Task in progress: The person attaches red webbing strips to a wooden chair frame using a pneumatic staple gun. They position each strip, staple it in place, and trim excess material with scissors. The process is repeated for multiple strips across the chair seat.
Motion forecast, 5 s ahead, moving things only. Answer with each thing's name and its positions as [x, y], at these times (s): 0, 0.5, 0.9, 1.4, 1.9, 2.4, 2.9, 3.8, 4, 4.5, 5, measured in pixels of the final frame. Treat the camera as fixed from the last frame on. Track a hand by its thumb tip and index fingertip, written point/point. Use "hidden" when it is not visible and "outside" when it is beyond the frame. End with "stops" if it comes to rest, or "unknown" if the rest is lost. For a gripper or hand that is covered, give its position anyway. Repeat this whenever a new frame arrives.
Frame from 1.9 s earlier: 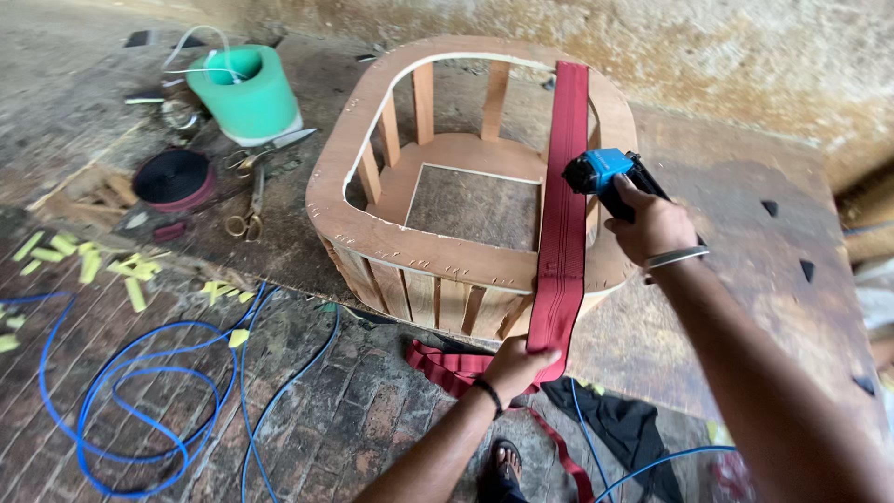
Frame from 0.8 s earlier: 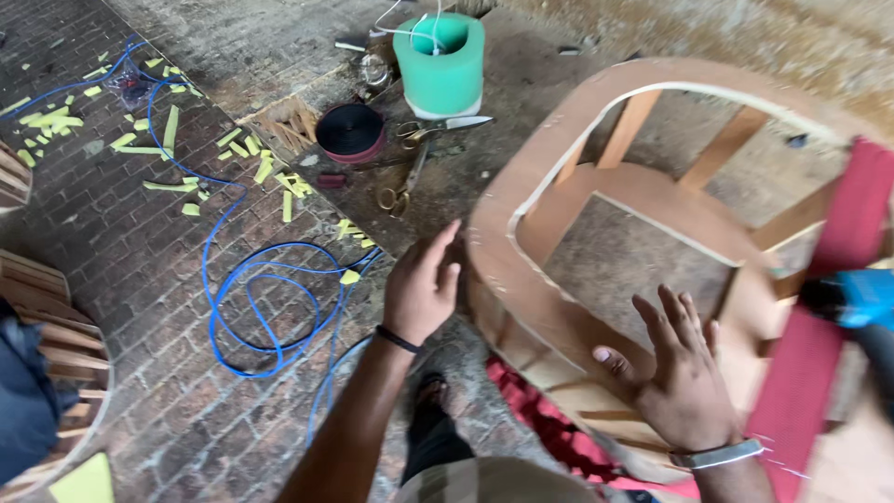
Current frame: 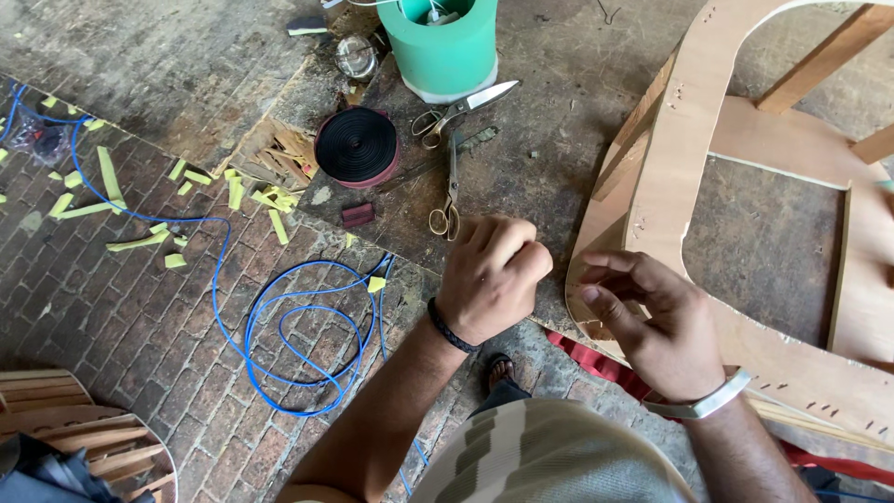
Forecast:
large brass-handled scissors: [450, 193] [450, 193] [450, 193] [450, 193] [452, 169] [510, 199] outside outside outside outside outside
long red webbing strip: [601, 363] [601, 363] [601, 363] [601, 363] [601, 363] [601, 363] [601, 363] outside outside outside outside
left hand: [532, 255]/[531, 263] [573, 283]/[558, 288] [596, 295]/[558, 302] [534, 220]/[529, 193] [470, 201]/[447, 191] [508, 233]/[515, 232] outside/[836, 495] outside outside outside outside
right hand: [588, 295]/[588, 260] [570, 303]/[573, 281] [600, 295]/[583, 282] [638, 262]/[636, 245] [660, 244]/[657, 239] [655, 254]/[648, 247] [825, 453]/[792, 439] outside outside outside outside

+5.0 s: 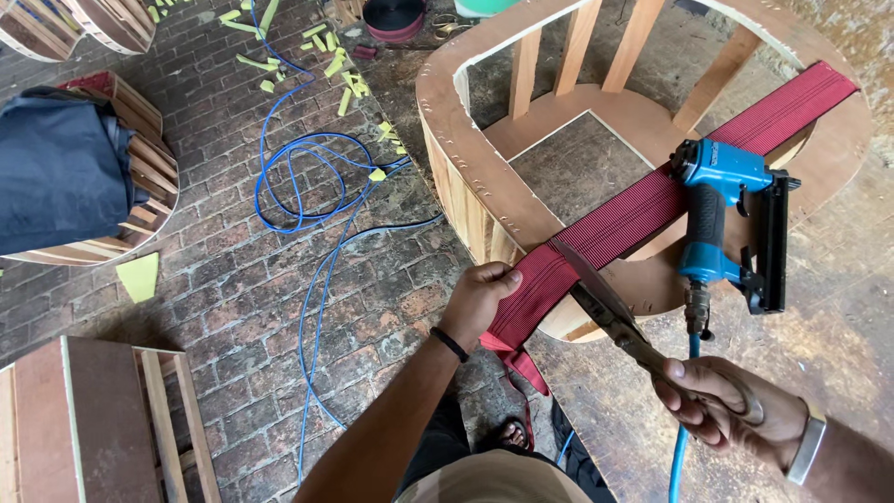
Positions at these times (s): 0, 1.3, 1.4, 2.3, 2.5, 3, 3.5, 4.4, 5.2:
blue pneumatic staple gun: [724, 210] [724, 210] [724, 210] [724, 210] [724, 210] [724, 210] [724, 210] [724, 210] [777, 223]
large brass-handled scissors: [640, 342] [659, 298] [748, 287] [711, 374] [711, 374] [711, 374] hidden hidden hidden
long red webbing strip: [514, 319] [503, 297] [501, 295] [534, 235] [563, 233] [640, 197] [714, 155] [661, 238] [677, 244]
left hand: [520, 275]/[522, 288] [497, 276]/[498, 284] [494, 275]/[493, 284] [529, 170]/[515, 189] [549, 138]/[540, 152] outside/[699, 3] outside [804, 70]/[812, 67] [841, 62]/[842, 55]
right hand: [672, 358]/[686, 403] [668, 350]/[672, 367] [736, 338]/[725, 358] [799, 390]/[806, 387] [757, 321]/[755, 310] [551, 206]/[588, 192] [728, 74]/[790, 54] [811, 85]/[829, 77] [708, 275]/[790, 273]

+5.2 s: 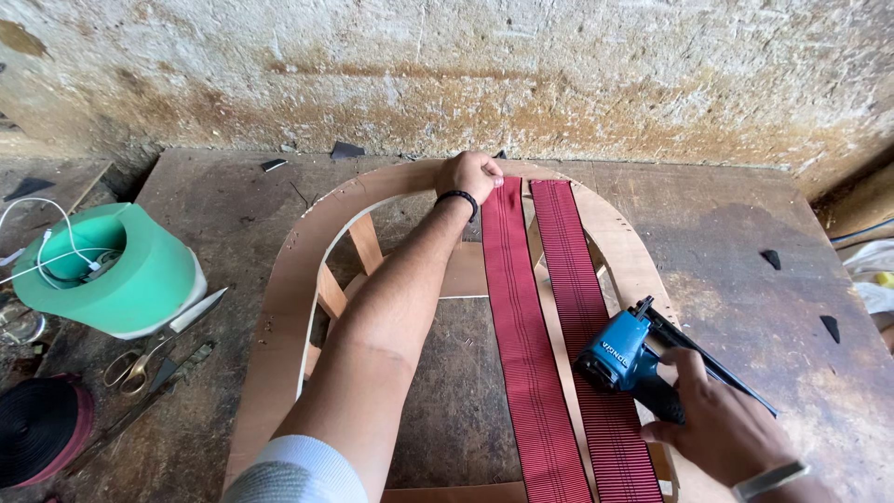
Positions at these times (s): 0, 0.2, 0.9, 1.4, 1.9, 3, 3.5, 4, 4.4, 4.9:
blue pneumatic staple gun: [645, 363] [671, 324] [541, 165] [527, 171] [576, 200] [96, 476] [108, 460] [181, 377] [159, 378] [52, 347]
long red webbing strip: [525, 342] [526, 336] [535, 316] [526, 318] [500, 361] [462, 425] stops
left hand: [501, 180]/[497, 176] [500, 177]/[497, 176] [501, 173]/[493, 171] [488, 178]/[482, 175] [477, 242]/[476, 227] [181, 472]/[136, 405] [81, 502]/[98, 485] [52, 336]/[58, 323] [97, 283]/[95, 268] [143, 243]/[144, 249]
right hand: [644, 427]/[668, 366] [646, 362]/[667, 334] [538, 182]/[541, 186] [526, 184]/[531, 189] [566, 205]/[569, 213] [155, 445]/[172, 419] [179, 431]/[194, 399] [233, 384]/[255, 358] [201, 395]/[234, 365] [92, 378]/[132, 347]

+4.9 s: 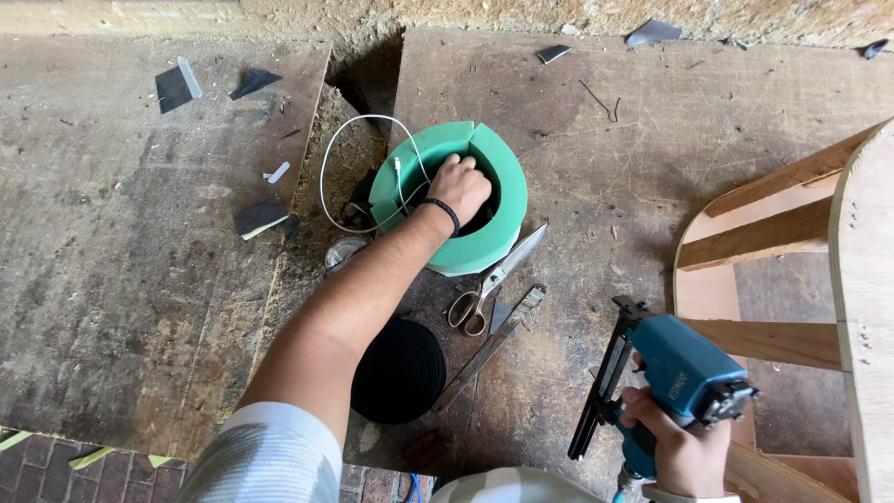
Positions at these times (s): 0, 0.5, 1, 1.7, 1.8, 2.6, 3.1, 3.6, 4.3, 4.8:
blue pneumatic staple gun: [668, 384] [651, 383] [689, 431] outside outside outside outside outside outside outside
single strip of staples: hidden hidden [534, 316] [530, 332] [555, 343] outside outside outside hidden hidden
bunch of staple strips: hidden hidden [534, 335] [565, 335] stops
left hand: [477, 188]/[473, 195] [477, 180]/[476, 185] [536, 326]/[534, 316] [540, 343]/[538, 326] [566, 354]/[561, 336] outside outside outside outside outside/[893, 388]
right hand: [634, 398]/[656, 358] [618, 393]/[628, 365] [652, 445]/[665, 412] outside outside outside outside outside outside outside

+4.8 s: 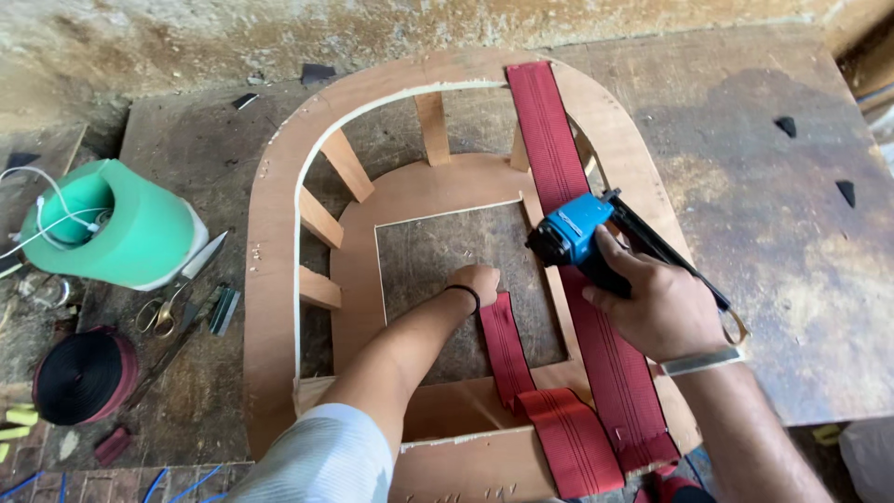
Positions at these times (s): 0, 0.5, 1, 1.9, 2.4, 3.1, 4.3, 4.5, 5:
blue pneumatic staple gun: [603, 245] [606, 219] [607, 210] [507, 9] [490, 7] [468, 4] [662, 259] stops
long red webbing strip: [538, 405] [541, 371] [508, 225] [501, 177] [504, 175] [508, 183] [533, 285] [525, 281] [541, 342]
left hand: [490, 291]/[492, 285] [497, 275]/[497, 261] [471, 49]/[466, 49] [475, 32]/[466, 30] [445, 36]/[446, 13] [411, 17]/[420, 1] [535, 240]/[556, 232] [519, 231]/[544, 245] [557, 360]/[574, 379]
right hand: [587, 297]/[597, 230] [587, 272]/[592, 206] [591, 263]/[604, 202] [504, 29]/[514, 35] [492, 26]/[502, 35] [468, 27]/[481, 36] [587, 445]/[600, 341] [589, 450]/[593, 336] [585, 419]/[576, 345]

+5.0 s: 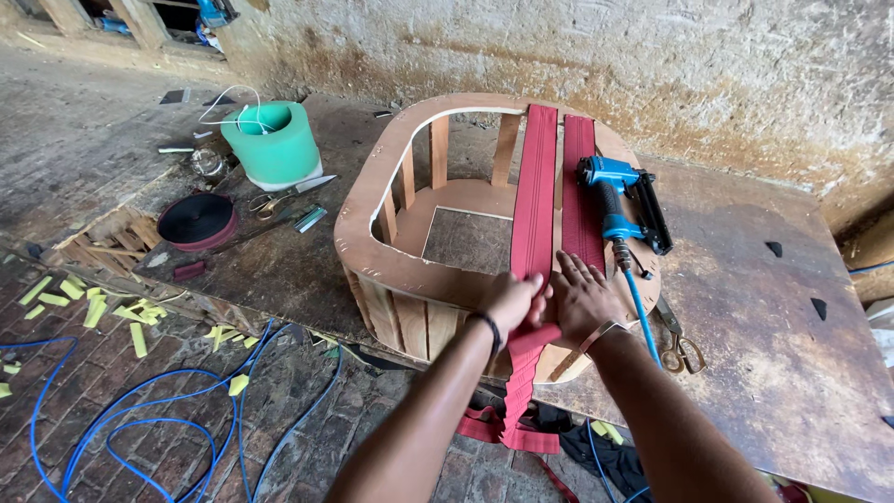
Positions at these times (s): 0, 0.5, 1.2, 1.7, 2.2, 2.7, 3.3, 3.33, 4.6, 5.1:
blue pneumatic staple gun: [619, 197] [619, 197] [619, 197] [619, 197] [619, 197] [619, 197] [619, 197] [619, 197] [587, 315] [550, 319]
long red webbing strip: [531, 251] [521, 264] [508, 251] [500, 265] [506, 263] [515, 262] [520, 260] [520, 256] [526, 268] [523, 268]
left hand: [539, 275]/[546, 296] [521, 332]/[528, 352] [525, 325]/[531, 344] [496, 308]/[500, 323] [504, 306]/[506, 324] [509, 332]/[514, 354] [522, 329]/[523, 340] [521, 328]/[522, 338] [529, 342]/[525, 359] [530, 341]/[524, 361]
right hand: [546, 327]/[555, 271] [554, 330]/[551, 274] [550, 335]/[546, 273] [512, 321]/[544, 265] [509, 332]/[548, 272] [526, 314]/[537, 275] [531, 331]/[545, 262] [539, 321]/[556, 256] [579, 346]/[591, 328] [549, 346]/[560, 353]

